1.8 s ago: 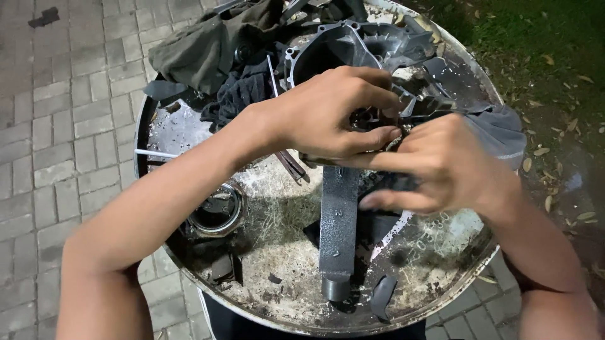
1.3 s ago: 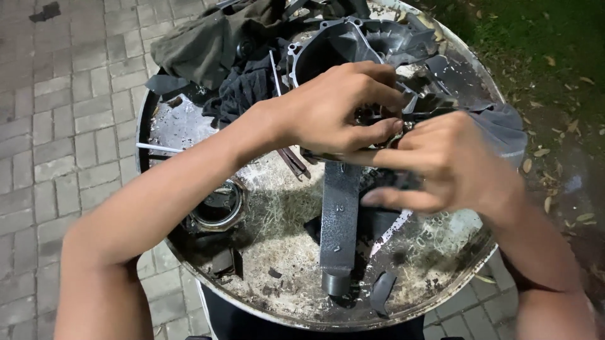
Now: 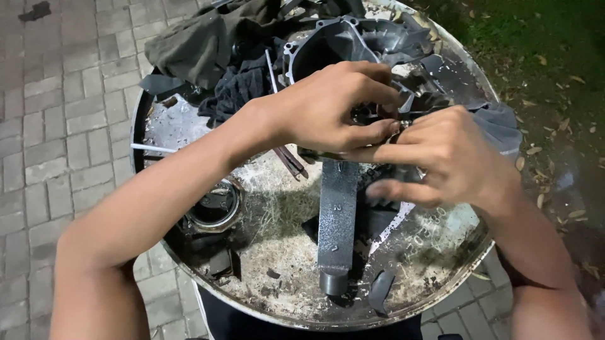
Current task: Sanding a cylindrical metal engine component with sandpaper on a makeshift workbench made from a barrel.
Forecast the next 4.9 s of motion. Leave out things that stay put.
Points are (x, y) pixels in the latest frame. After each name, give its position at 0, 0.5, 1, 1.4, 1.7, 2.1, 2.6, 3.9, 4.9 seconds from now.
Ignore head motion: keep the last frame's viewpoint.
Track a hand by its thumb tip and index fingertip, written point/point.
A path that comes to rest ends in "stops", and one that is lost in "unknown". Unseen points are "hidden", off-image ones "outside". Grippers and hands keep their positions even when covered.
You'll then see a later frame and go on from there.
folded yellowish sandpaper: (329, 156) (319, 154) (317, 153) (315, 152) (316, 153) (324, 154) (368, 157) (359, 170) (326, 204)
dark metal arm component with bearing: (338, 195) (339, 194) (339, 192) (339, 193) (338, 192) (338, 193) (338, 191) (338, 194) (340, 180)
left hand: (391, 126)/(400, 107) (391, 127)/(393, 116) (393, 129)/(377, 124) (395, 127)/(380, 125) (394, 131)/(375, 124) (397, 123)/(387, 117) (380, 101)/(376, 100) (372, 125)/(344, 118) (376, 127)/(338, 115)
right hand: (377, 196)/(369, 166) (362, 193)/(370, 168) (370, 203)/(382, 172) (370, 205)/(371, 169) (369, 196)/(367, 166) (372, 175)/(362, 156) (380, 180)/(384, 164) (379, 178)/(381, 182) (328, 218)/(321, 214)

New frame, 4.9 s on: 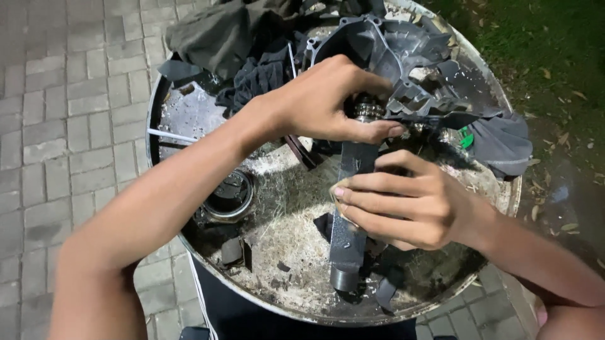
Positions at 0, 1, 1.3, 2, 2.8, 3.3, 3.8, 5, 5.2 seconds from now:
folded yellowish sandpaper: (344, 202) (353, 208) (354, 210) (356, 189) (358, 183) (357, 196) (358, 215) (360, 183) (359, 200)
dark metal arm component with bearing: (357, 179) (356, 175) (356, 176) (354, 186) (355, 192) (355, 189) stops
left hand: (400, 129)/(360, 114) (400, 127)/(391, 111) (396, 126)/(395, 92) (398, 128)/(363, 124) (401, 129)/(364, 123) (397, 131)/(393, 94) (400, 130)/(398, 96) (400, 131)/(389, 108) (397, 133)/(396, 93)
right hand: (345, 215)/(338, 212) (359, 238)/(345, 207) (364, 239)/(349, 209) (366, 206)/(353, 184) (371, 192)/(356, 179) (366, 218)/(350, 189) (369, 240)/(350, 216) (373, 222)/(357, 180) (368, 235)/(351, 199)

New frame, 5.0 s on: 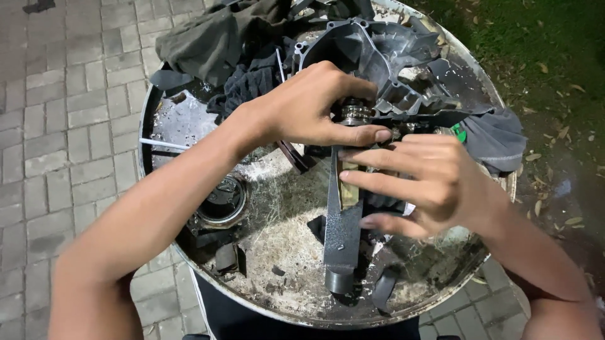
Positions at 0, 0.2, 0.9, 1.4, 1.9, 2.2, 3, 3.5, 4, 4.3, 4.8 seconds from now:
folded yellowish sandpaper: (349, 184) (348, 201) (340, 195) (346, 183) (344, 194) (345, 183) (344, 198) (342, 214) (336, 205) (338, 201) (336, 207)
left hand: (385, 131)/(377, 109) (382, 133)/(383, 93) (385, 132)/(389, 97) (384, 132)/(386, 96) (383, 133)/(379, 106) (386, 131)/(381, 107) (382, 134)/(379, 94) (384, 133)/(382, 92) (386, 135)/(340, 122) (384, 133)/(384, 100) (384, 132)/(382, 94)
right hand: (363, 223)/(346, 182) (358, 236)/(341, 200) (351, 232)/(335, 194) (361, 197)/(346, 179) (358, 206)/(344, 189) (358, 197)/(345, 178) (354, 212)/(343, 200) (357, 238)/(340, 217) (357, 242)/(333, 211) (355, 231)/(334, 201) (356, 240)/(331, 210)

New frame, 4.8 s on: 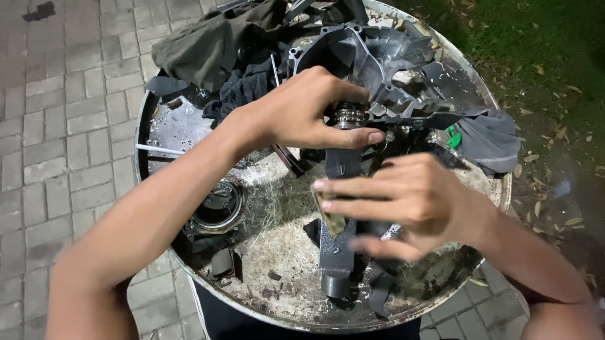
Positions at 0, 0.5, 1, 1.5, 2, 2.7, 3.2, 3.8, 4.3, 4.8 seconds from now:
folded yellowish sandpaper: (330, 211) (332, 215) (335, 195) (338, 186) (340, 200) (334, 215) (331, 188) (334, 191) (333, 195) (333, 207)
left hand: (376, 136)/(375, 97) (376, 135)/(375, 96) (376, 137)/(374, 100) (377, 135)/(374, 101) (377, 137)/(376, 101) (376, 136)/(375, 100) (377, 135)/(372, 109) (378, 138)/(336, 127) stops
right hand: (350, 243)/(325, 214) (351, 238)/(326, 219) (350, 216)/(336, 196) (355, 201)/(340, 186) (354, 214)/(343, 199) (348, 245)/(332, 215) (343, 235)/(332, 189) (349, 230)/(328, 196) (349, 235)/(330, 196) (349, 236)/(334, 215)

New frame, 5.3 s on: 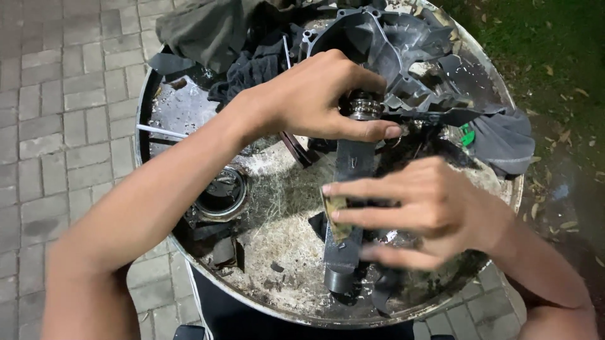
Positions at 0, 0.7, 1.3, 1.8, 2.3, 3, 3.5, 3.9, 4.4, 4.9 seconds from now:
folded yellowish sandpaper: (337, 213) (341, 188) (339, 211) (328, 204) (348, 177) (334, 195) (332, 203) (346, 180) (344, 201) (337, 212)
right hand: (359, 249)/(334, 225) (356, 225)/(339, 184) (365, 268)/(336, 214) (356, 258)/(323, 202) (353, 227)/(349, 179) (357, 268)/(327, 195) (366, 279)/(325, 204) (365, 248)/(342, 172) (357, 249)/(332, 193) (354, 260)/(328, 218)

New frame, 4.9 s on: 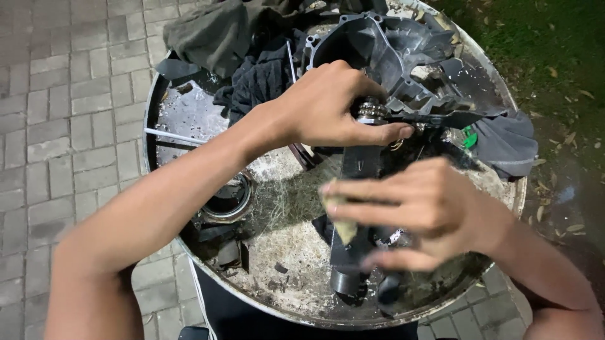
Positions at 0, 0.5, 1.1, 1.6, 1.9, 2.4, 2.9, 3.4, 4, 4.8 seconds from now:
folded yellowish sandpaper: (339, 213) (339, 190) (332, 201) (333, 199) (331, 196) (334, 181) (336, 167) hidden hidden hidden
dark metal arm component with bearing: (357, 186) (356, 187) (356, 188) (353, 187) (353, 187) (357, 181) (355, 190) (354, 198) stops
left hand: (405, 133)/(353, 125) (407, 131)/(347, 118) (404, 135)/(370, 122) (404, 133)/(346, 112) (401, 134)/(349, 117) (401, 139)/(350, 121) (398, 135)/(352, 123) (404, 135)/(345, 117) (401, 138)/(358, 128) (401, 133)/(354, 123)
right hand: (357, 261)/(331, 219) (350, 234)/(330, 187) (337, 238)/(332, 194) (337, 217)/(337, 200) (332, 211)/(341, 197) (339, 244)/(343, 246) (351, 187)/(330, 189) (353, 168)/(339, 165) (345, 172)/(334, 173) (368, 165)/(336, 163)

